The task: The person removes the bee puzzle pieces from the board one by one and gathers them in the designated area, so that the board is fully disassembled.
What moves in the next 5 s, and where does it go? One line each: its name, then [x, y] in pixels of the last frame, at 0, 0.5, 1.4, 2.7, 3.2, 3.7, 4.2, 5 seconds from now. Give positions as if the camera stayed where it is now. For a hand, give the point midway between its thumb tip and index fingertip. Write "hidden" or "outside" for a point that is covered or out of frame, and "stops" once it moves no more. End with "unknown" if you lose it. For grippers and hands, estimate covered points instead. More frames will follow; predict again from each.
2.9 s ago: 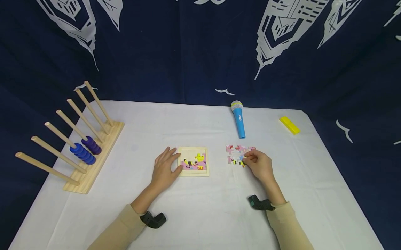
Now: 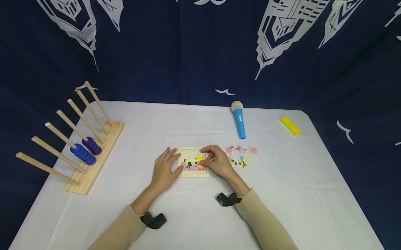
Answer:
yellow bee-head puzzle piece: [200, 158] [201, 158] [202, 158] [213, 152] [253, 153] [254, 159] stops
right hand: [205, 157] [204, 158] [204, 159] [219, 149] [257, 150] [261, 155] stops

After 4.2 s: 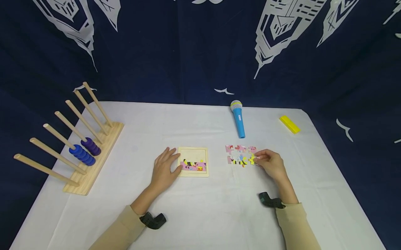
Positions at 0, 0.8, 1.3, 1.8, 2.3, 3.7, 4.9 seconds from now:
pink corner puzzle piece with bee tail: [185, 165] [185, 165] [185, 165] [185, 165] [185, 165] [185, 165] [191, 157]
right hand: [260, 157] [261, 156] [255, 149] [212, 150] [191, 157] [189, 165] [195, 154]

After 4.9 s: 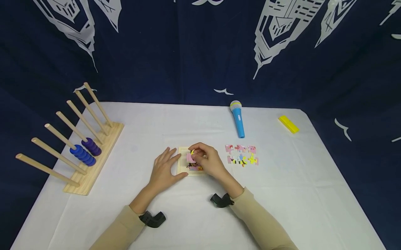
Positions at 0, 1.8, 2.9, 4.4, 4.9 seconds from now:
pink corner puzzle piece with bee tail: [191, 157] [233, 171] hidden [234, 172] [234, 172]
right hand: [195, 153] [240, 169] [221, 157] [196, 164] [196, 166]

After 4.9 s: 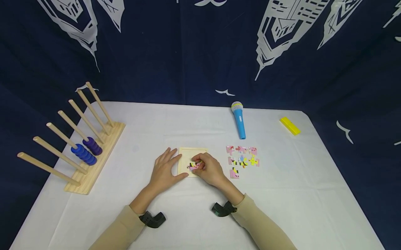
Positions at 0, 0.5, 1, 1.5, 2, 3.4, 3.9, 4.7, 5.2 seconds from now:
pink edge puzzle piece with bee belly: [194, 167] [193, 166] [194, 167] [192, 167] [209, 160] [246, 173] stops
right hand: [197, 166] [198, 167] [197, 167] [197, 167] [212, 158] [251, 171] [254, 171] [228, 160] [205, 160]

